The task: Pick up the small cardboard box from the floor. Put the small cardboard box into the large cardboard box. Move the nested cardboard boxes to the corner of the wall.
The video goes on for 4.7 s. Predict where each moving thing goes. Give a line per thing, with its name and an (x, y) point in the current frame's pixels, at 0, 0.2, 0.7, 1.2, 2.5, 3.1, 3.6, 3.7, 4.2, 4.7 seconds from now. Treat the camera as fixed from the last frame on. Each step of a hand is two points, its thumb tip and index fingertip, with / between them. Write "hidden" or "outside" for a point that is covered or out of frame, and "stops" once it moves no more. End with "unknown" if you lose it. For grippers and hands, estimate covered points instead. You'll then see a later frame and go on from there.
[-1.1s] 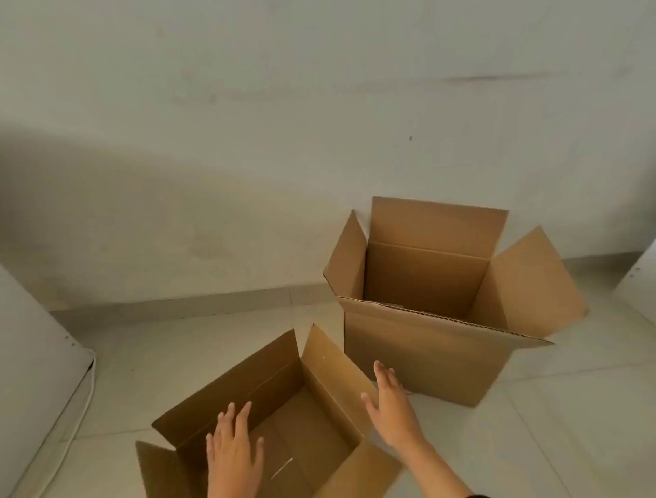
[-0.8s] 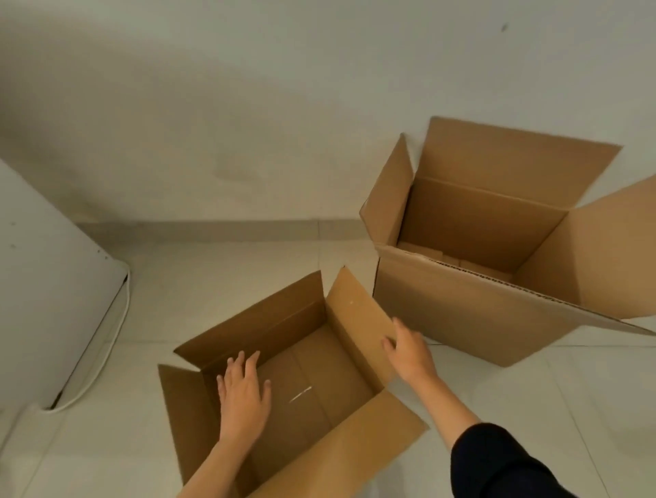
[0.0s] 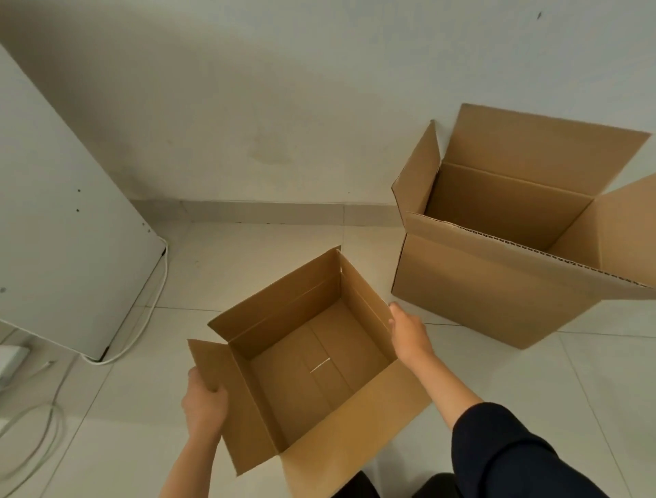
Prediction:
small cardboard box: (308, 370) (305, 363) (240, 243) (538, 65) (525, 216) (525, 216) (526, 244) (521, 257) (470, 238) (495, 255)
large cardboard box: (502, 236) (502, 236) (502, 236) (502, 236) (502, 236) (493, 255) (490, 268) (487, 273) (483, 275) (488, 281)
left hand: (218, 382)/(205, 366) (207, 358)/(204, 346) (79, 213)/(96, 232) outside (496, 146)/(495, 123) (548, 229)/(518, 241) (496, 229)/(442, 202) (487, 236)/(430, 211) (447, 272)/(414, 225) (454, 259)/(438, 212)
right hand: (398, 321)/(390, 306) (399, 310)/(395, 293) (429, 160)/(440, 130) outside (646, 216)/outside outside (645, 294)/outside (610, 299)/outside (499, 293)/(507, 274) outside

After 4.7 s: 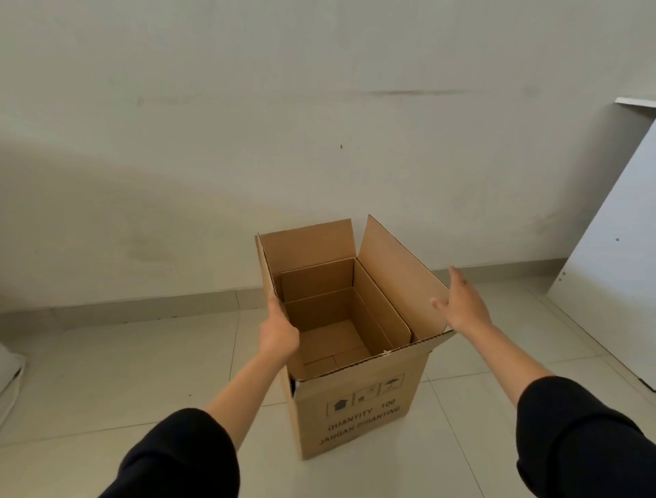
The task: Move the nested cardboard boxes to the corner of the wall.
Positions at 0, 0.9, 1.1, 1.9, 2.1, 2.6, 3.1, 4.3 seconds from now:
small cardboard box: (333, 320) (404, 284) (411, 283) (482, 276) (483, 271) (497, 270) (546, 258) (586, 246)
large cardboard box: (348, 344) (411, 293) (417, 289) (493, 276) (490, 269) (500, 268) (559, 256) (598, 252)
left hand: (284, 330)/(270, 291) (347, 278)/(340, 251) (352, 283)/(342, 255) (440, 276)/(427, 249) (442, 275)/(425, 250) (451, 275)/(432, 254) (508, 258)/(490, 236) (565, 248)/(545, 228)
right hand: (433, 299)/(453, 270) (508, 284)/(507, 288) (516, 280)/(514, 281) (596, 277)/(598, 272) (591, 268)/(591, 263) (593, 262)/(587, 262) (651, 250)/(643, 248) outside

